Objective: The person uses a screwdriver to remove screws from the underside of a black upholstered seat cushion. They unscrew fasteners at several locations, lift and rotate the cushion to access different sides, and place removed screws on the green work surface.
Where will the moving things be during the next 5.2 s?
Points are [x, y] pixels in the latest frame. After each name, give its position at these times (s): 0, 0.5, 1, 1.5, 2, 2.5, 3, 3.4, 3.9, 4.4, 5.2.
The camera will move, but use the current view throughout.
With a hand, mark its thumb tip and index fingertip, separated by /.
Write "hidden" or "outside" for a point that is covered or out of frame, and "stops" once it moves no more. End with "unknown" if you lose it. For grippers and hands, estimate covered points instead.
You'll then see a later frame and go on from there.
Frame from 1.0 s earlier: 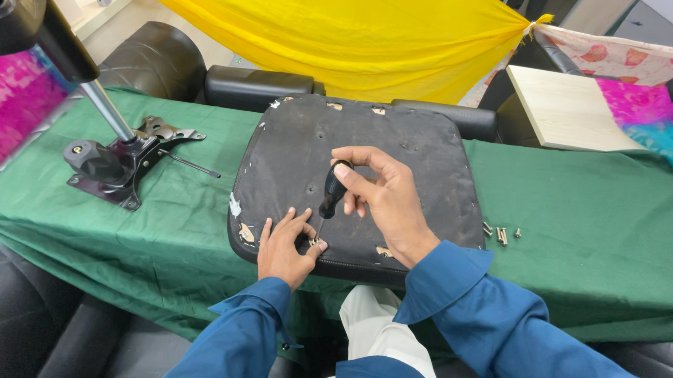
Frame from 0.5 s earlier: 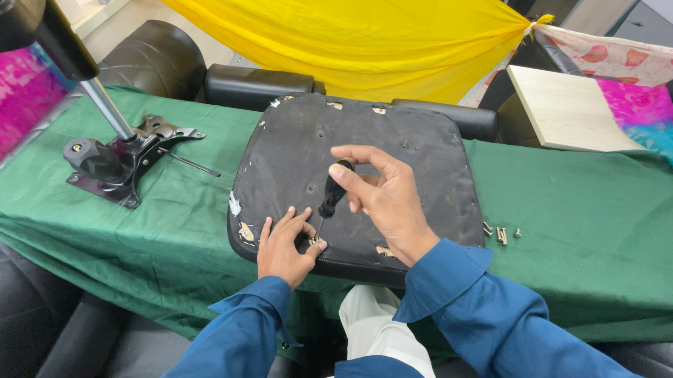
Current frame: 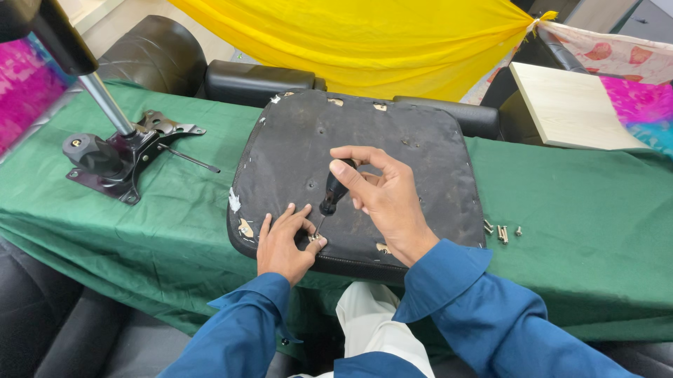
right hand: [335, 171]/[333, 156] [339, 162]/[336, 157] [336, 164]/[333, 155] [348, 160]/[335, 150] [347, 162]/[338, 143] [340, 163]/[336, 151] [339, 164]/[338, 155] [348, 158]/[339, 152] [350, 155]/[342, 147] [353, 154]/[341, 147] [350, 163]/[343, 146]

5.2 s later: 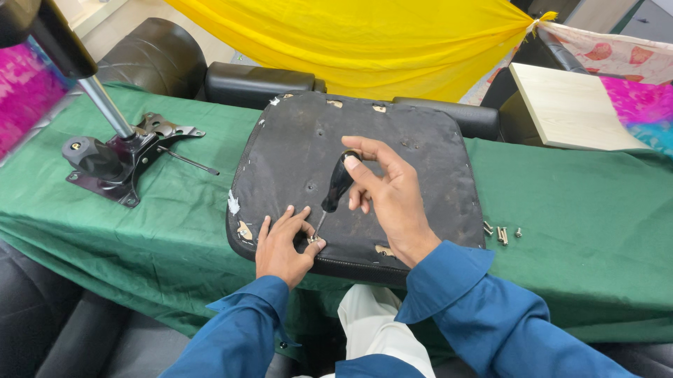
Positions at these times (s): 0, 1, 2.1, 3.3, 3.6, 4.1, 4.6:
black-handled screwdriver: [332, 196] [334, 197] [328, 195] [364, 168] [397, 184] [387, 196] [384, 197]
right hand: [349, 166]/[341, 149] [353, 164]/[349, 144] [345, 164]/[342, 141] [394, 142]/[394, 117] [446, 172]/[447, 165] [423, 197]/[434, 188] [312, 240]/[318, 231]

